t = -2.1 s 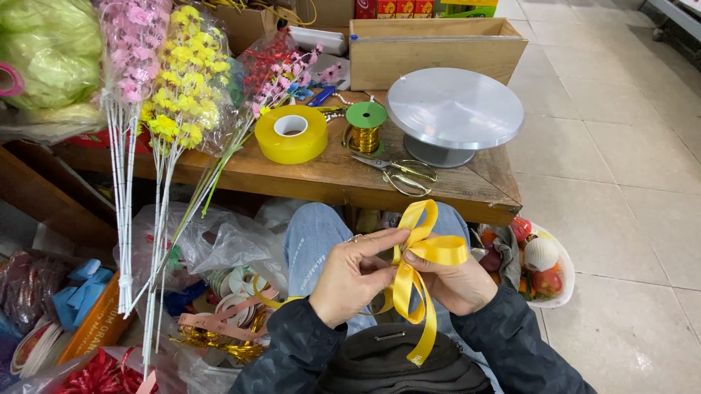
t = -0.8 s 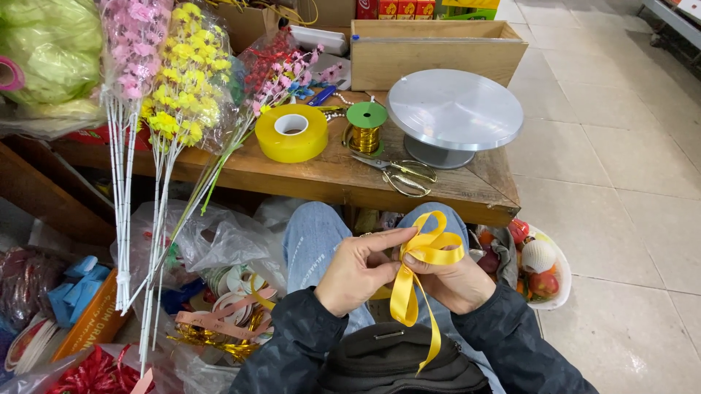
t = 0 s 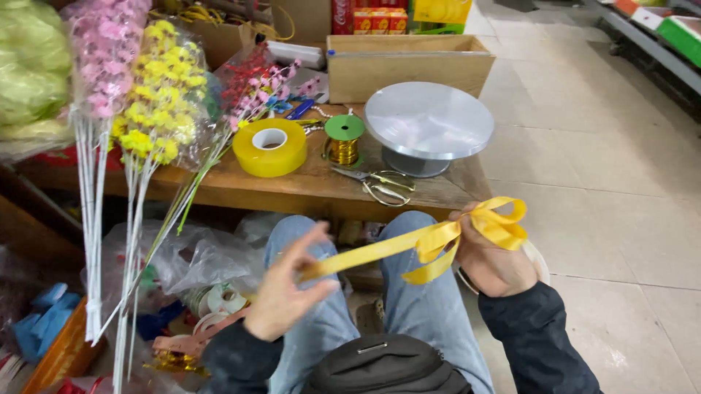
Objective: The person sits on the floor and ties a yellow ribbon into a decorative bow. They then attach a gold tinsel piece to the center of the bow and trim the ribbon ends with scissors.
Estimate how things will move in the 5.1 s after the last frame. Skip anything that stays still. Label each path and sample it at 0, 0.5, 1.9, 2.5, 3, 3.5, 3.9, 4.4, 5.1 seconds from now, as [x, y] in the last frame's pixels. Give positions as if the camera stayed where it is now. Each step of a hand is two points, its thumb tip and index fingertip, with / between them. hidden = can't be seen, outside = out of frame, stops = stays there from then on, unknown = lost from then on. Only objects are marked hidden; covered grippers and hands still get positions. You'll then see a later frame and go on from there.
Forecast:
yellow satin ribbon bow: [460, 228] [461, 241] [431, 280] [394, 282] [391, 277] [361, 290] [473, 244] [412, 260] [411, 263]
left hand: [335, 284]/[324, 224] [319, 267]/[354, 274] [367, 233]/[385, 222] [325, 252]/[316, 261] [307, 254]/[307, 249] [248, 272]/[248, 286] [357, 178]/[380, 141] [346, 235]/[343, 223] [339, 237]/[330, 224]
right hand: [464, 221]/[470, 214] [464, 237]/[470, 226] [413, 285]/[419, 277] [378, 281]/[380, 273] [381, 272]/[382, 264] [345, 293]/[353, 290] [470, 246]/[470, 222] [407, 251]/[407, 247] [404, 259]/[404, 254]

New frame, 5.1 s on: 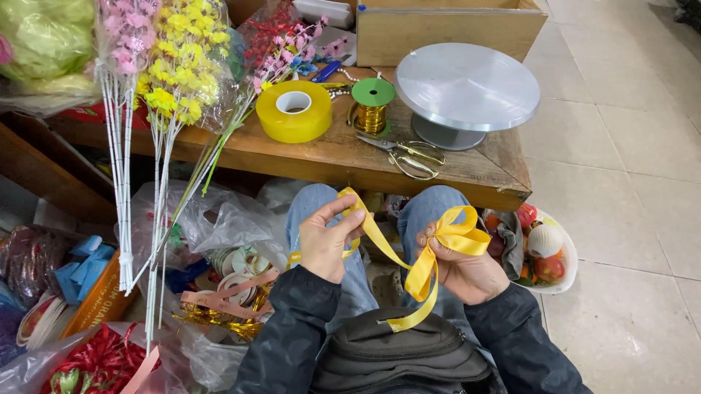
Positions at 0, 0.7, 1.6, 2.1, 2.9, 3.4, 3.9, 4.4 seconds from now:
yellow satin ribbon bow: [438, 243] [433, 242] [409, 257] [405, 257] [408, 256] [410, 258] [429, 266] [459, 282]
left hand: [363, 212]/[354, 197] [343, 216]/[332, 204] [391, 266]/[387, 234] [390, 267]/[387, 234] [392, 269]/[397, 234] [399, 273]/[404, 238] [384, 258]/[390, 230] [392, 232]/[400, 275]
right hand: [430, 238]/[430, 233] [430, 240]/[431, 237] [400, 258]/[392, 247] [400, 255]/[392, 244] [399, 258]/[395, 242] [406, 260]/[399, 245] [416, 265]/[410, 257] [450, 287]/[445, 279]

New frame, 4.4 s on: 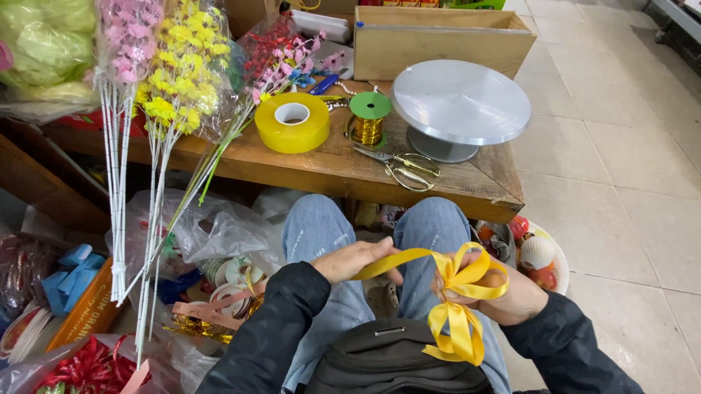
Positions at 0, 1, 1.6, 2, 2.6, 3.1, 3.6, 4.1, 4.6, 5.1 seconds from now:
yellow satin ribbon bow: [458, 289] [489, 266] [444, 252] [426, 253] [419, 255] [417, 255] [417, 255] [420, 256] [423, 262] [426, 256]
left hand: [392, 240]/[399, 283] [354, 253]/[369, 224] [400, 264]/[408, 233] [404, 266]/[406, 233] [402, 263]/[411, 238] [397, 259]/[408, 239] [400, 261]/[410, 240] [396, 263]/[413, 240] [399, 268]/[421, 244] [401, 271]/[403, 216]
right hand: [449, 294]/[443, 287] [478, 273]/[469, 261] [434, 255]/[428, 245] [418, 259]/[415, 249] [413, 258]/[411, 240] [411, 258]/[410, 244] [412, 261]/[408, 242] [412, 263]/[412, 248] [411, 266]/[406, 253] [419, 261]/[416, 249]

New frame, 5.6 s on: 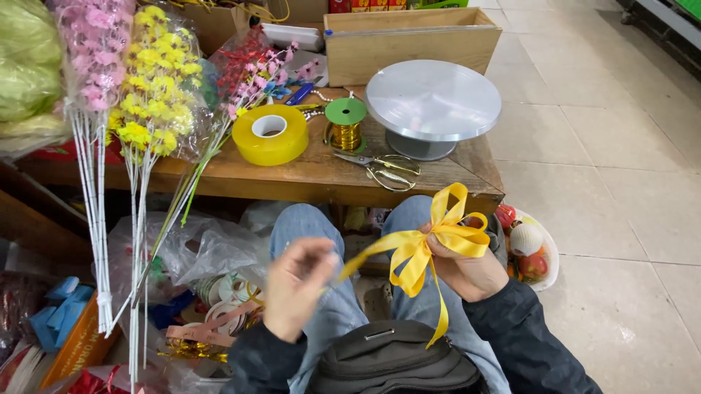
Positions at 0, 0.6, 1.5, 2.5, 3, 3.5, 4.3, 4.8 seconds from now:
yellow satin ribbon bow: [432, 239] [432, 248] [457, 260] [413, 265] [392, 269] stops
left hand: [335, 260]/[333, 247] [317, 268]/[327, 267] [349, 261]/[380, 278] [344, 251]/[342, 242] [366, 275]/[364, 252] [368, 279]/[367, 251] [375, 278]/[374, 245] [379, 280]/[379, 246]
right hand: [430, 239]/[431, 228] [427, 257]/[432, 245] [453, 267]/[456, 258] [409, 263]/[407, 261] [386, 270]/[381, 260] [381, 273]/[372, 259] stops

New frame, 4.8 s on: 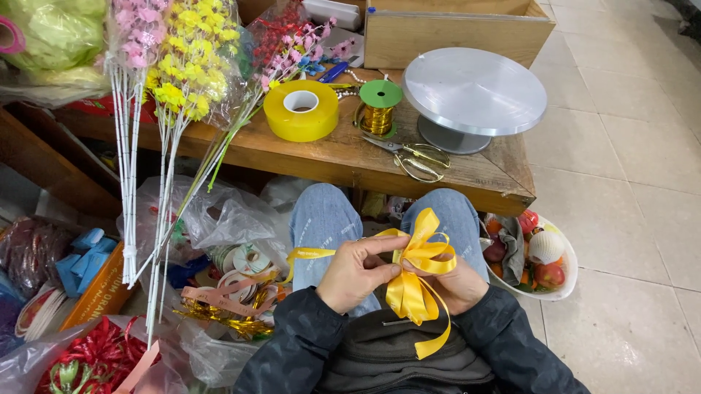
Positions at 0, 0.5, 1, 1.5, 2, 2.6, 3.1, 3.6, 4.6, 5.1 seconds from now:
yellow satin ribbon bow: [414, 260] [419, 264] [430, 275] [506, 291] [549, 235] [457, 256] [426, 254] [422, 255] [418, 253] [422, 259]
left hand: [404, 269]/[408, 235] [407, 273]/[414, 239] [408, 283]/[424, 247] [408, 268]/[420, 269] [365, 203]/[364, 195] [387, 251]/[403, 235] [400, 269]/[407, 236] [397, 274]/[409, 237] [391, 261]/[412, 235] [403, 264]/[421, 234]
right hand: [403, 264]/[395, 249] [408, 269]/[397, 253] [418, 279]/[409, 262] [523, 294]/[508, 286] [540, 246]/[537, 221] [449, 259]/[442, 249] [420, 257]/[409, 240] [415, 259]/[406, 241] stops

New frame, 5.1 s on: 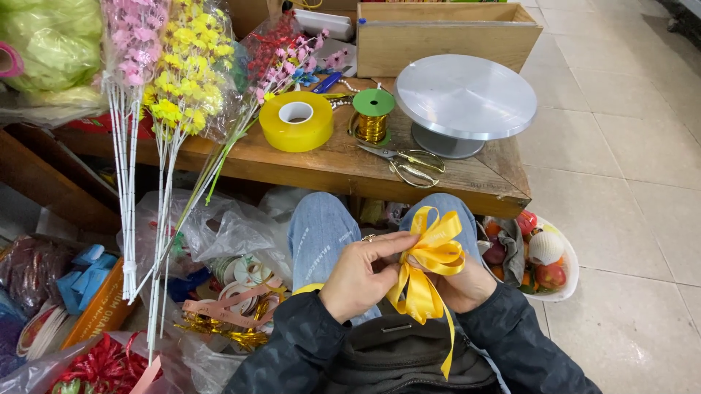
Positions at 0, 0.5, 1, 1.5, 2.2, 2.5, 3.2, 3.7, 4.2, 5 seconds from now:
yellow satin ribbon bow: [421, 260] [426, 271] [467, 233] [463, 231] [469, 253] [453, 256] [432, 266] [418, 265] [417, 262] [420, 270]
left hand: [402, 265]/[419, 235] [403, 273]/[428, 245] [347, 266]/[347, 221] [387, 259]/[408, 271] [339, 202]/[359, 176] [356, 229]/[350, 235] [393, 257]/[391, 233] [400, 270]/[399, 237] [400, 269]/[403, 235] [407, 279]/[414, 244]
right hand: [414, 259]/[406, 246] [415, 269]/[410, 260] [463, 237]/[465, 226] [467, 231]/[462, 219] [472, 256]/[466, 246] [445, 250]/[450, 240] [424, 265]/[419, 257] [405, 266]/[394, 249] stops

